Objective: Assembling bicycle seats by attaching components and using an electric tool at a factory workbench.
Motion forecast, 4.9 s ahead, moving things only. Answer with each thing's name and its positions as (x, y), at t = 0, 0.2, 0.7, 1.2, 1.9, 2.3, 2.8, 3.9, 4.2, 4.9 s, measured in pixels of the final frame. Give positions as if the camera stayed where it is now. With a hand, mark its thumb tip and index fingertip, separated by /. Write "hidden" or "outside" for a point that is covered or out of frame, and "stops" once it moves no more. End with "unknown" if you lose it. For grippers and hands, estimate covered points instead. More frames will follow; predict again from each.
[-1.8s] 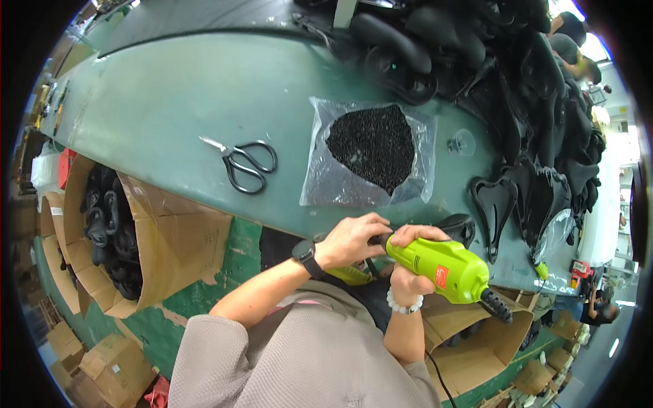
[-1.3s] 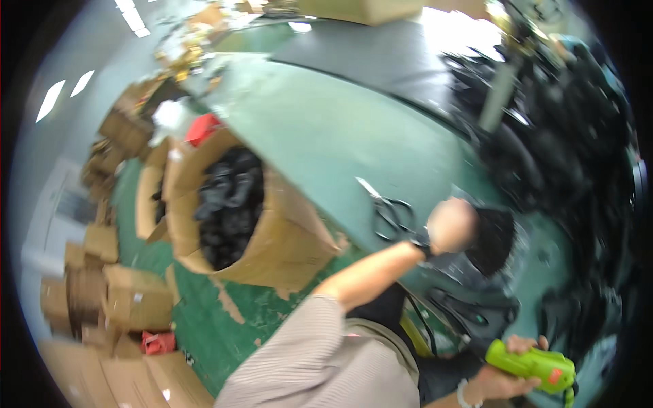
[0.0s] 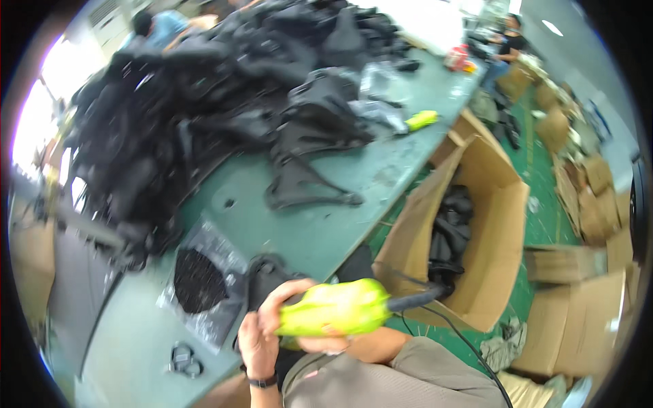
lime-green electric screwdriver: (332, 309) (344, 296) (352, 269) (354, 221) (308, 248) (330, 220) (316, 266) (332, 249) (303, 252) (262, 261)
black bicycle saddle with green sticker: (265, 291) (265, 291) (265, 291) (265, 291) (273, 295) (273, 297) (268, 301) (250, 308) (242, 311) (256, 307)
left hand: (249, 316)/(258, 322) (259, 317)/(269, 318) (191, 292)/(184, 292) (185, 291)/(184, 294) (289, 296)/(287, 292) (292, 294)/(289, 290) (296, 291)/(292, 289) (297, 291)/(288, 279) (200, 287)/(188, 283) (294, 296)/(284, 300)
right hand: (303, 329)/(275, 301) (380, 328)/(303, 284) (412, 301)/(325, 238) (396, 233)/(325, 217) (317, 218)/(294, 255) (353, 191)/(309, 231) (339, 297)/(287, 249) (397, 272)/(298, 232) (368, 281)/(266, 233) (268, 286)/(237, 248)

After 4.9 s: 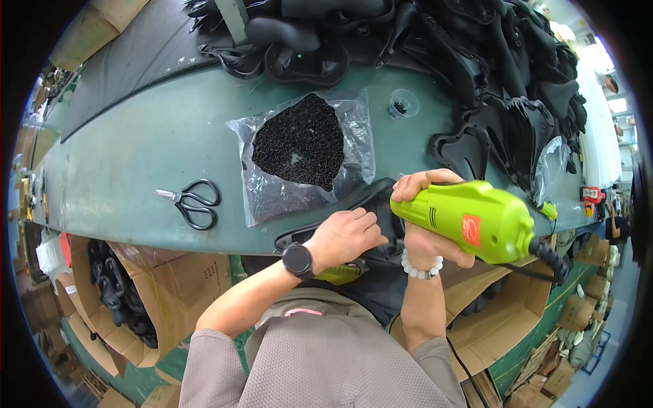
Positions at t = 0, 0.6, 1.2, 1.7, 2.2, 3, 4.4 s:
lime-green electric screwdriver: (461, 217) (486, 245) (507, 237) (475, 194) (462, 176) (485, 259) (478, 284)
black bicycle saddle with green sticker: (355, 226) (343, 235) (358, 227) (358, 227) (362, 227) (359, 232) (369, 227)
left hand: (380, 240)/(369, 237) (369, 212)/(372, 217) (281, 140)/(267, 128) (289, 144)/(285, 143) (379, 238)/(379, 231) (385, 235)/(388, 228) (360, 233)/(378, 226)
right hand: (442, 243)/(438, 174) (513, 301)/(488, 205) (518, 294)/(511, 190) (492, 244)/(455, 160) (481, 217)/(438, 147) (501, 315)/(481, 214) (480, 334)/(468, 244)

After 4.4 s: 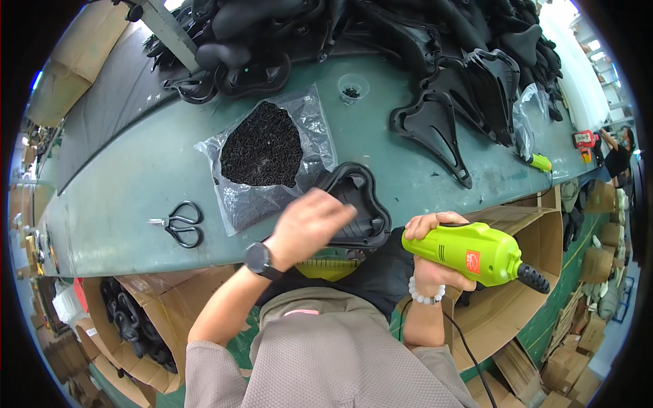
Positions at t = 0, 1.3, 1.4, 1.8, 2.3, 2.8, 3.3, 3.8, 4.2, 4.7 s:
lime-green electric screwdriver: (461, 250) (466, 251) (462, 248) (466, 263) (447, 252) (430, 261) (430, 255) (452, 237) (374, 251) (345, 227)
black bicycle saddle with green sticker: (340, 214) (323, 219) (322, 219) (323, 220) (323, 220) (326, 218) (300, 226) (286, 238) stops
left hand: (333, 222)/(348, 212) (361, 236)/(367, 211) (359, 237)/(364, 211) (256, 156)/(244, 138) (246, 157)/(243, 163) (350, 224)/(343, 219) (349, 245)/(344, 234) (266, 154)/(255, 152) (230, 153)/(229, 150) (248, 169)/(247, 159)
right hand: (476, 305)/(441, 209) (496, 310)/(462, 201) (495, 305)/(457, 199) (495, 319)/(452, 213) (482, 308)/(421, 208) (454, 302)/(406, 222) (470, 323)/(416, 204) (483, 284)/(447, 181) (389, 278)/(370, 196) (376, 257)/(335, 181)

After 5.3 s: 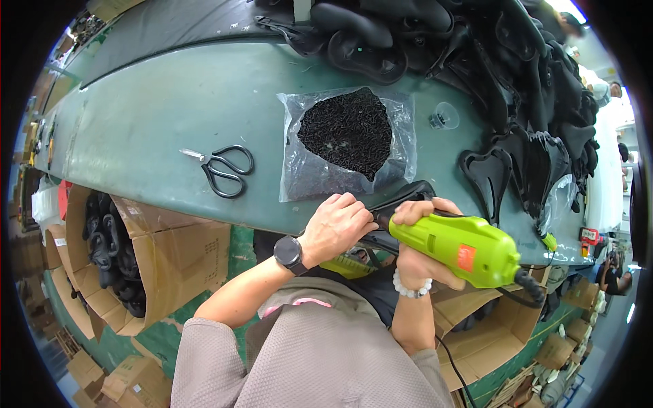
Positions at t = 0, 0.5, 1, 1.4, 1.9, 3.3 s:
lime-green electric screwdriver: (452, 244) (473, 269) (458, 261) (442, 273) (475, 211) (443, 198)
black bicycle saddle with green sticker: (382, 219) (385, 222) (382, 222) (388, 221) (404, 224) (409, 278)
left hand: (372, 228)/(366, 222) (380, 244)/(381, 229) (359, 244)/(371, 226) (360, 244)/(370, 228) (347, 239)/(358, 203) (331, 256)/(329, 250)
right hand: (437, 266)/(438, 198) (488, 326)/(470, 225) (473, 285)/(444, 223) (418, 273)/(416, 237) (471, 204)/(470, 204) (363, 256)/(360, 237)

